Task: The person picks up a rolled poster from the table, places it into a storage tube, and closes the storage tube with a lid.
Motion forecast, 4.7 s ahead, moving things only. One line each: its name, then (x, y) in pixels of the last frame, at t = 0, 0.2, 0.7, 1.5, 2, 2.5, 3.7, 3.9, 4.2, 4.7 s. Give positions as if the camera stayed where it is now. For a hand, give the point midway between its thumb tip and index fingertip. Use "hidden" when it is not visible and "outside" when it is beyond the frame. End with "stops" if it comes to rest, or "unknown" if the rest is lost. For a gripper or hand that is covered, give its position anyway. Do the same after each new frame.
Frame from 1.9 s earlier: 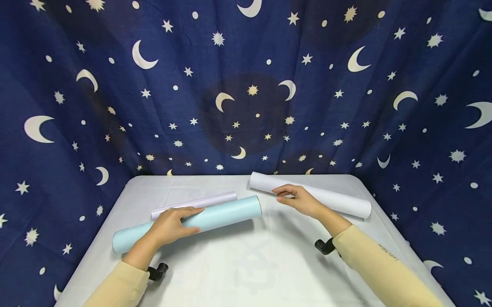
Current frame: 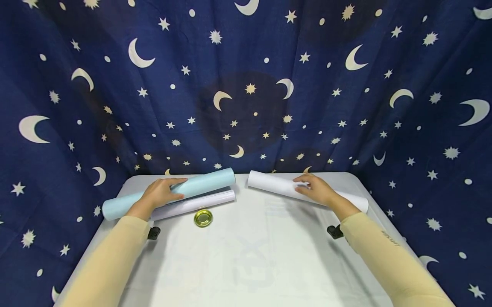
left hand: (192, 188) (192, 188) (194, 192) (193, 191) (194, 191) (195, 191) (196, 205) (195, 207) (194, 209) (194, 212)

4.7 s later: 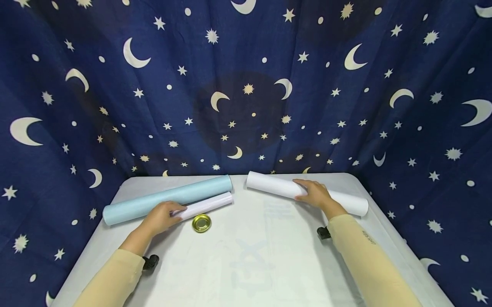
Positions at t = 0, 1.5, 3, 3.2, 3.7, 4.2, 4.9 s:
white storage tube: (307, 194) (308, 199) (302, 205) (301, 206) (298, 207) (295, 209) (293, 211)
rolled pale lavender poster: (192, 209) (191, 210) (190, 203) (192, 205) (194, 208) (201, 208) (211, 207)
left hand: (191, 214) (188, 215) (184, 209) (186, 210) (192, 211) (198, 210) (206, 210)
right hand: (303, 189) (304, 195) (300, 204) (299, 205) (296, 207) (294, 209) (291, 211)

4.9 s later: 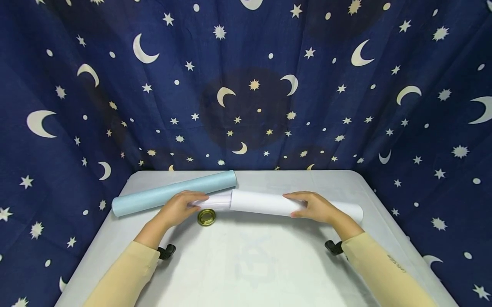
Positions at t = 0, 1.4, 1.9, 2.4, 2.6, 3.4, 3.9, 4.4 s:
left hand: (212, 204) (222, 206) (213, 200) (204, 196) (203, 195) (207, 200) (210, 201) (212, 204)

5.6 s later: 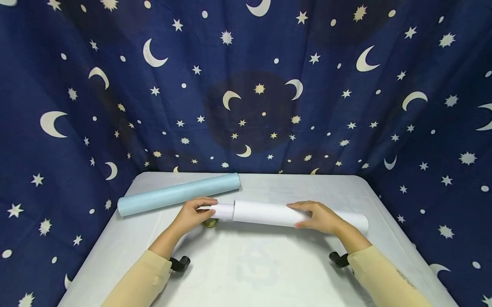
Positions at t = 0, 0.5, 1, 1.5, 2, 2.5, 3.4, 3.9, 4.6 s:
left hand: (224, 209) (228, 210) (232, 211) (234, 211) (236, 210) (236, 210) (240, 213) (240, 213) (226, 213)

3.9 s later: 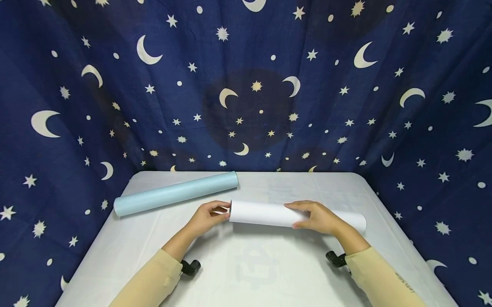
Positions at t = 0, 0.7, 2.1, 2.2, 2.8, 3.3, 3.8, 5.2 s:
left hand: (237, 212) (224, 212) (212, 214) (212, 214) (215, 217) (217, 219) (217, 219) (221, 212)

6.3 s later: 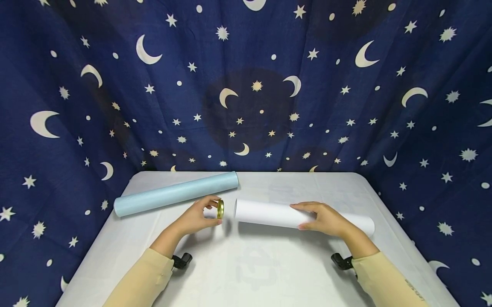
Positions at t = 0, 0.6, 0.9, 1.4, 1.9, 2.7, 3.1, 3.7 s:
left hand: (229, 211) (233, 210) (235, 210) (237, 211) stops

